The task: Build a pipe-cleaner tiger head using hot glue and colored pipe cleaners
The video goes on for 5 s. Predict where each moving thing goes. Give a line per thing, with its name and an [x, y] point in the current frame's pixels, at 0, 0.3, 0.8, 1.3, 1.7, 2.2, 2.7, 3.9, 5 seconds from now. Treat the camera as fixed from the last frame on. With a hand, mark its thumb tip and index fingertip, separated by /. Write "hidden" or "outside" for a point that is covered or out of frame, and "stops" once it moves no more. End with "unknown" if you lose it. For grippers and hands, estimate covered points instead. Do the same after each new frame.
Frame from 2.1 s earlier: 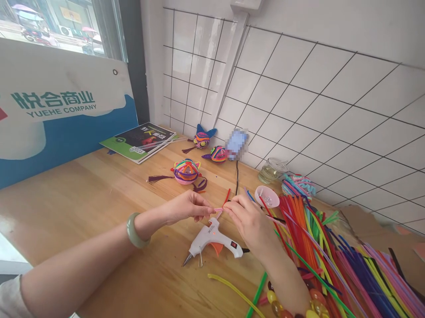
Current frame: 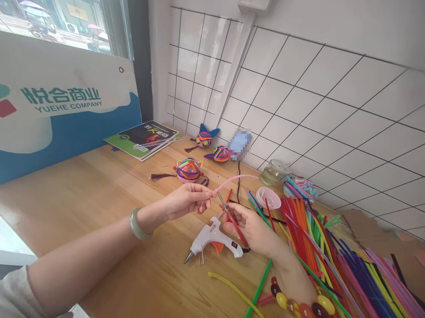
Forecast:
pink-eared pipe-cleaner tiger head: [189, 170] [189, 170] [189, 170] [189, 170] [189, 170] [189, 170] [189, 170] [191, 172] [216, 179]
red-handled scissors: [231, 218] [228, 218] [226, 220] [225, 220] [244, 209] [255, 230] hidden hidden hidden
long pink pipe cleaner: [234, 178] [236, 189] [236, 189] [236, 187] [240, 190] [227, 196] [221, 190] [221, 190] hidden
short pink pipe-cleaner piece: hidden hidden hidden hidden [213, 200] [215, 209] [215, 211] [216, 209] [225, 196]
left hand: [214, 194]/[215, 198] [216, 203]/[217, 207] [215, 204]/[216, 207] [214, 202]/[215, 205] [213, 200]/[215, 201] [217, 205]/[214, 198] [220, 212]/[216, 203] [196, 178]/[190, 156] [214, 201]/[187, 147]
right hand: [219, 225]/[219, 215] [216, 225]/[213, 214] [215, 222]/[215, 222] [215, 216]/[216, 223] [240, 208]/[240, 210] [257, 217]/[257, 222] [218, 213]/[213, 219] [222, 210]/[219, 216] [231, 199]/[226, 200]

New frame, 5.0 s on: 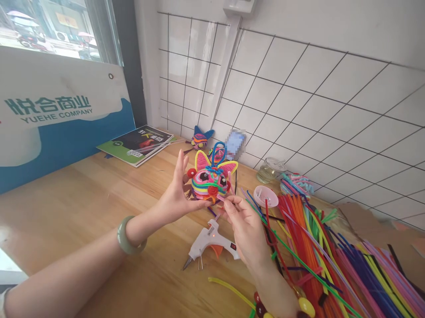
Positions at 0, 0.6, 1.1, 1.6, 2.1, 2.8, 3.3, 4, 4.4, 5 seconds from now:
left hand: [210, 204]/[180, 151] [210, 203]/[182, 152] [210, 202]/[183, 155] [214, 202]/[188, 163] [212, 196]/[188, 168] [212, 194]/[195, 172] [214, 198]/[196, 171] [216, 203]/[196, 168] stops
right hand: [226, 201]/[222, 202] [226, 201]/[222, 202] [225, 202]/[222, 203] [225, 203]/[221, 204] [221, 204]/[220, 206] stops

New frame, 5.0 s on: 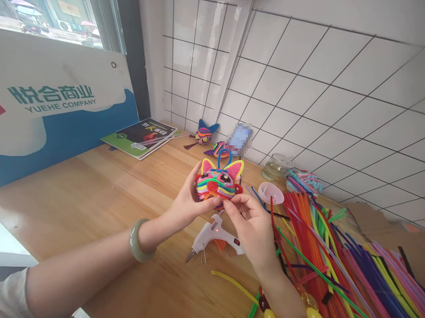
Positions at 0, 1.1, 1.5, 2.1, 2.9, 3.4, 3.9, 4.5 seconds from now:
pink-eared pipe-cleaner tiger head: [216, 185] [210, 182] [213, 184] [195, 164] [195, 163] [200, 165] stops
white hot glue gun: [213, 232] [213, 232] [213, 232] [213, 232] [243, 198] [255, 196] [250, 197] [248, 197]
short pink pipe-cleaner piece: [222, 197] [221, 213] [220, 209] hidden hidden hidden hidden hidden
left hand: [222, 198]/[202, 162] [216, 193]/[199, 160] [220, 197]/[204, 163] [199, 167]/[186, 148] [197, 168]/[190, 149] [204, 176]/[194, 153] [206, 179]/[194, 155] [207, 179]/[196, 156]
right hand: [225, 200]/[228, 203] [228, 203]/[226, 204] [224, 204]/[223, 207] [240, 215]/[238, 218] [245, 203]/[236, 214] [246, 208]/[243, 206] [241, 210]/[240, 200] [241, 209]/[241, 200]

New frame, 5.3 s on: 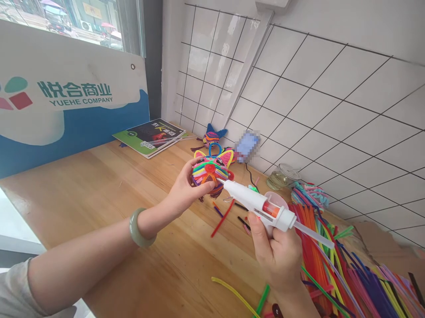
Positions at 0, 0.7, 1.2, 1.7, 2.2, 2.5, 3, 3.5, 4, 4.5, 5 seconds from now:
pink-eared pipe-cleaner tiger head: [210, 172] [210, 172] [208, 171] [208, 171] [209, 170] [208, 170] [208, 170] [208, 170] [209, 170] [209, 170] [201, 166]
white hot glue gun: [258, 204] [257, 204] [259, 203] [259, 202] [259, 202] [259, 202] [267, 202] [263, 198] [261, 199] [264, 199] [259, 198]
left hand: [216, 182]/[205, 159] [217, 183]/[206, 160] [213, 179]/[205, 157] [212, 177]/[203, 157] [213, 177]/[204, 158] [213, 178]/[202, 158] [214, 178]/[203, 158] [213, 177]/[203, 158] [215, 178]/[204, 158] [214, 178]/[203, 158] [206, 170]/[195, 154]
right hand: [251, 217]/[252, 203] [250, 216]/[251, 204] [251, 215]/[260, 192] [252, 214]/[262, 192] [252, 215]/[264, 191] [252, 214]/[261, 193] [258, 214]/[256, 209] [257, 210]/[252, 215] [256, 212]/[253, 210] [259, 211]/[257, 207] [263, 206]/[253, 213]

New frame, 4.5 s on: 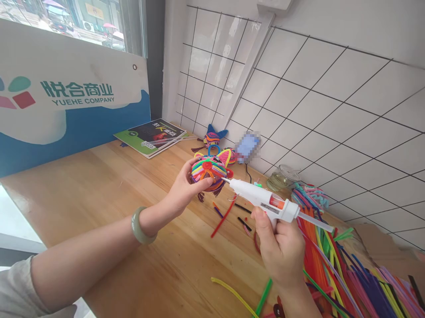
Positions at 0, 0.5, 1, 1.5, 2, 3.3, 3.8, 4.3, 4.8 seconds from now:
pink-eared pipe-cleaner tiger head: [209, 170] [202, 166] [199, 164] [209, 172] [221, 187] [225, 193] stops
white hot glue gun: [264, 200] [259, 199] [205, 228] stops
left hand: [214, 178]/[204, 158] [206, 170]/[196, 154] [204, 167]/[193, 151] [213, 178]/[203, 159] [226, 198]/[218, 171] [232, 205]/[225, 179] [227, 199]/[219, 180] [228, 199]/[220, 180] [228, 203]/[224, 182]
right hand: [259, 211]/[257, 208] [263, 207]/[253, 213] [223, 218]/[219, 224] [248, 226]/[246, 234] [241, 212]/[233, 210] [240, 217]/[232, 210] [239, 213]/[236, 213] [235, 209]/[236, 212] [235, 210]/[237, 215]

